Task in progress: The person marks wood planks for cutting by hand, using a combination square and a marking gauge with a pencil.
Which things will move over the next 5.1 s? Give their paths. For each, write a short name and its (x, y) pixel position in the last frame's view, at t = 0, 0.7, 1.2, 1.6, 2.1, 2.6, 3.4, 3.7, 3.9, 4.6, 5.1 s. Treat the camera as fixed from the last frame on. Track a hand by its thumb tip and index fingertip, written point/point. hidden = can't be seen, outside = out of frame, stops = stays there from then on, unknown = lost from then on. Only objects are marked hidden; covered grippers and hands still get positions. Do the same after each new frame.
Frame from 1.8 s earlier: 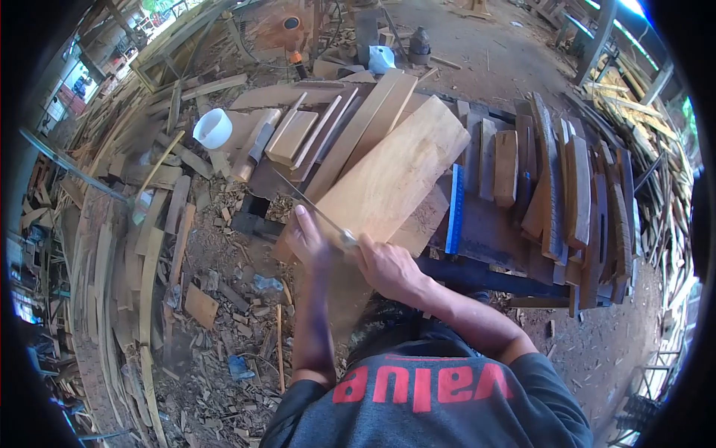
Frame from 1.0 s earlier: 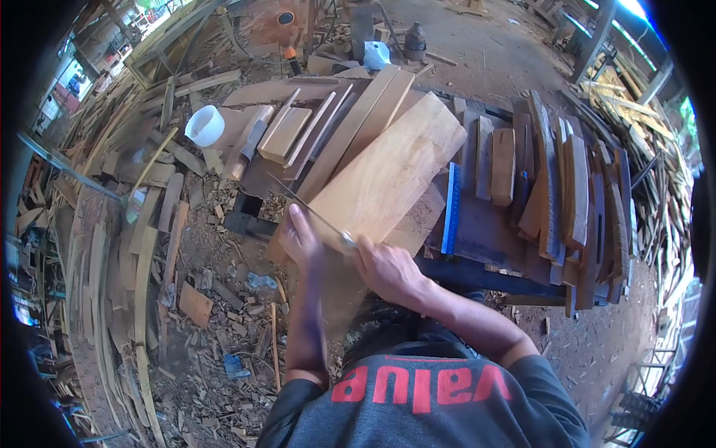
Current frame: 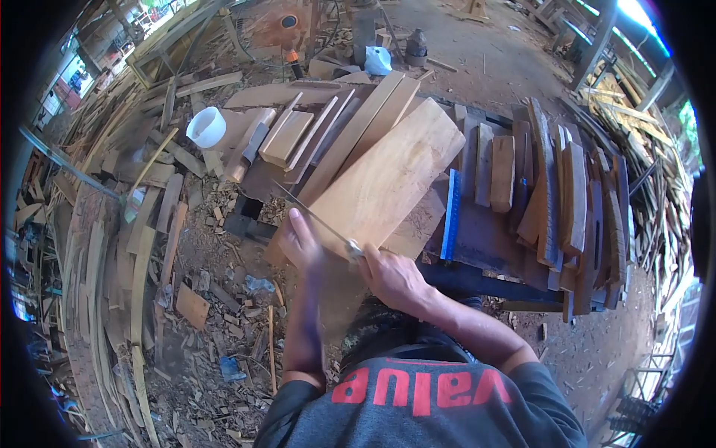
hand saw with cloth-wrapped handle: (331, 228) (322, 223) (326, 225) (315, 215) (319, 218) (330, 223) (335, 225) (326, 216) (335, 226) (313, 207) (314, 208)
left hand: (293, 210)/(305, 217) (292, 210)/(302, 215) (294, 210)/(304, 216) (294, 208)/(303, 216) (290, 209)/(301, 215) (290, 202)/(297, 205) (292, 198)/(294, 201) stops
right hand: (361, 262)/(372, 259) (351, 257)/(364, 253) (354, 260)/(367, 257) (344, 247)/(357, 245) (347, 251)/(361, 248) (361, 257)/(373, 255) (361, 258)/(374, 258) (352, 245)/(365, 246) (357, 254)/(369, 254) (339, 233)/(352, 236) (338, 234)/(352, 237)

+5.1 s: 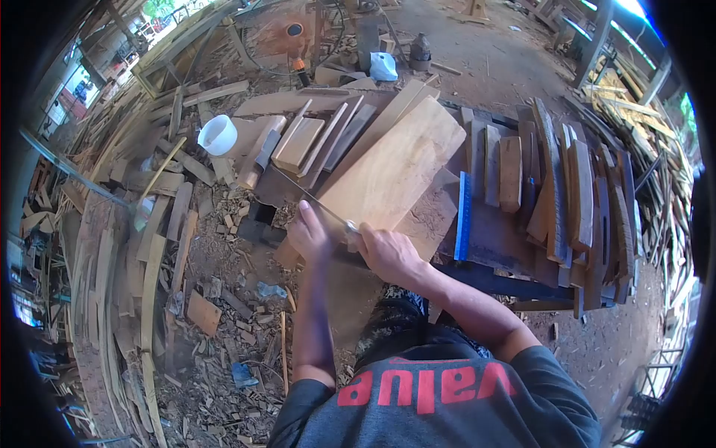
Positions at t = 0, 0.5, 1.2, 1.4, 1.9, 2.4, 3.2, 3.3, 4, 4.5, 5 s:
hand saw with cloth-wrapped handle: (329, 212) (336, 216) (348, 227) (330, 209) (332, 210) (328, 209) (336, 215) (323, 204) (346, 227) stops
right hand: (353, 237)/(367, 239) (361, 242)/(373, 245) (371, 255)/(383, 258) (355, 233)/(367, 236) (357, 235)/(370, 235) (351, 233)/(366, 235) (361, 239)/(372, 239) (348, 228)/(358, 227) (366, 254)/(380, 254) stops

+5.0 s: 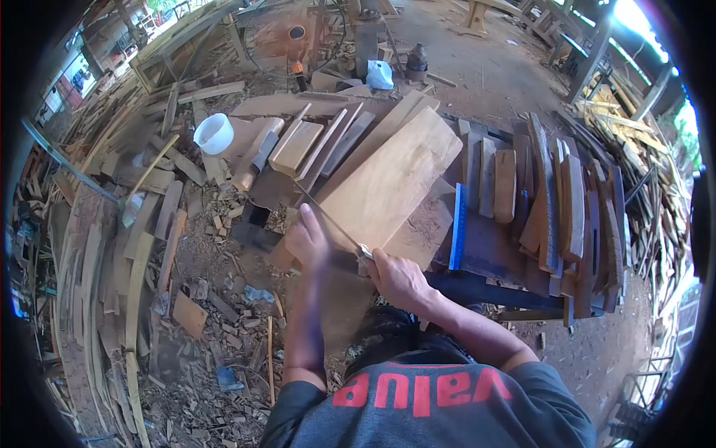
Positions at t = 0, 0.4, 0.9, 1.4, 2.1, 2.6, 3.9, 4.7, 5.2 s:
wide light wooden plank: (387, 184) (387, 182) (379, 174) (382, 172) (378, 181) (392, 189) (399, 208) stops
hand saw with cloth-wrapped handle: (343, 233) (340, 228) (338, 227) (340, 228) (493, 210) (497, 216) (516, 213) stops
blue and black square ruler: (458, 226) (458, 226) (458, 226) (458, 226) (458, 226) (458, 226) (464, 224) (430, 230) (428, 237)
left hand: (305, 205)/(309, 212) (304, 204)/(306, 210) (302, 205)/(305, 212) (303, 205)/(310, 214) (324, 210)/(323, 216) (352, 241)/(339, 234) (472, 251)/(470, 225) (426, 258)/(422, 236) (417, 262)/(417, 242)
right hand: (367, 263)/(378, 264) (361, 258)/(374, 262) (363, 254)/(374, 258) (368, 260)/(376, 264) (493, 251)/(485, 261) (495, 257)/(487, 266) (508, 252)/(494, 258) stops

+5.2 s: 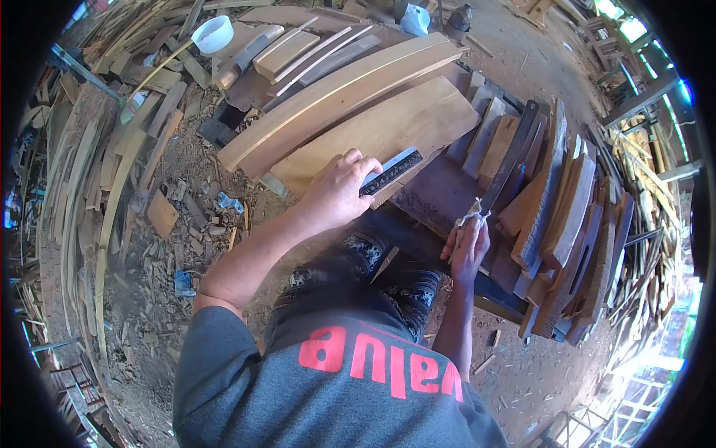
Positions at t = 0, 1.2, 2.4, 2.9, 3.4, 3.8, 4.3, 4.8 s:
hand saw with cloth-wrapped handle: (497, 183) (458, 115) stops
blue and black square ruler: (390, 172) (387, 176) (387, 175) (417, 140) (427, 146) stops
left hand: (369, 195)/(374, 172) (366, 200)/(372, 174) (367, 198)/(372, 167) (403, 162)/(401, 133) (411, 169)/(411, 140) (414, 165)/(414, 142) stops
right hand: (476, 218)/(460, 221) (426, 165)/(441, 157) stops

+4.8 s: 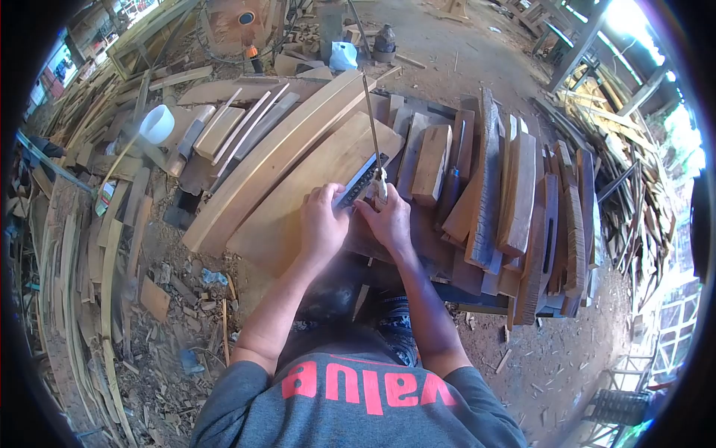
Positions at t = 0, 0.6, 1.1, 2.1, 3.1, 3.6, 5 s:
hand saw with cloth-wrapped handle: (375, 143) (374, 144) (375, 144) (373, 144) (372, 143) (373, 143) (401, 169)
right hand: (356, 203)/(376, 193) (356, 204)/(376, 194) (356, 203)/(375, 192) (357, 202)/(377, 198) (357, 203)/(377, 200) (356, 202)/(378, 201) (402, 214)/(411, 218)

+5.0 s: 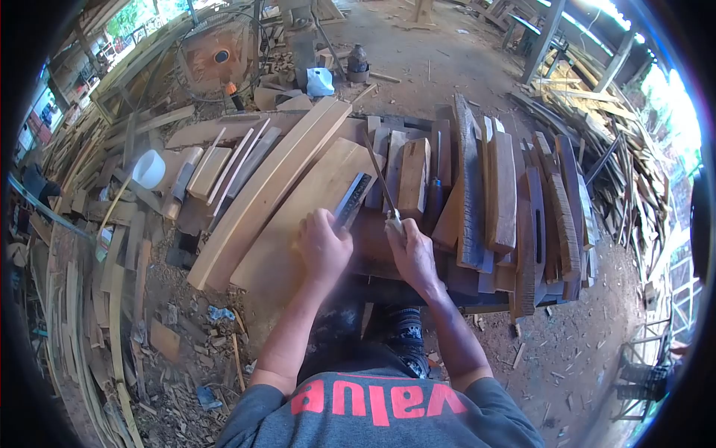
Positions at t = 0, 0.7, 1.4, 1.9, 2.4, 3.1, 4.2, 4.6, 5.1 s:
wide light wooden plank: (307, 217) (307, 217) (298, 229) (295, 232) (270, 257) (271, 259) (288, 254) (284, 249) (282, 249)
hand saw with cloth-wrapped handle: (384, 188) (379, 162) (325, 115) (331, 121) (326, 160) (339, 182) (358, 256) (355, 250) (346, 234)
blue and black square ruler: (351, 203) (347, 201) (335, 210) (332, 219) (315, 253) (314, 269) (314, 266) (314, 255) (311, 255)
left hand: (340, 230)/(329, 220) (335, 232)/(326, 222) (330, 233)/(319, 220) (325, 243)/(313, 230) (300, 275)/(291, 266) (288, 295)/(290, 268) (290, 291)/(297, 264) (289, 284)/(293, 258) (290, 283)/(292, 257)
right hand: (390, 231)/(400, 233) (385, 198)/(398, 200) (344, 151)/(353, 148) (352, 158)/(362, 153) (345, 192)/(356, 187) (356, 224)/(364, 219) (371, 299)/(379, 299) (370, 292)/(379, 290) (368, 266)/(373, 264)

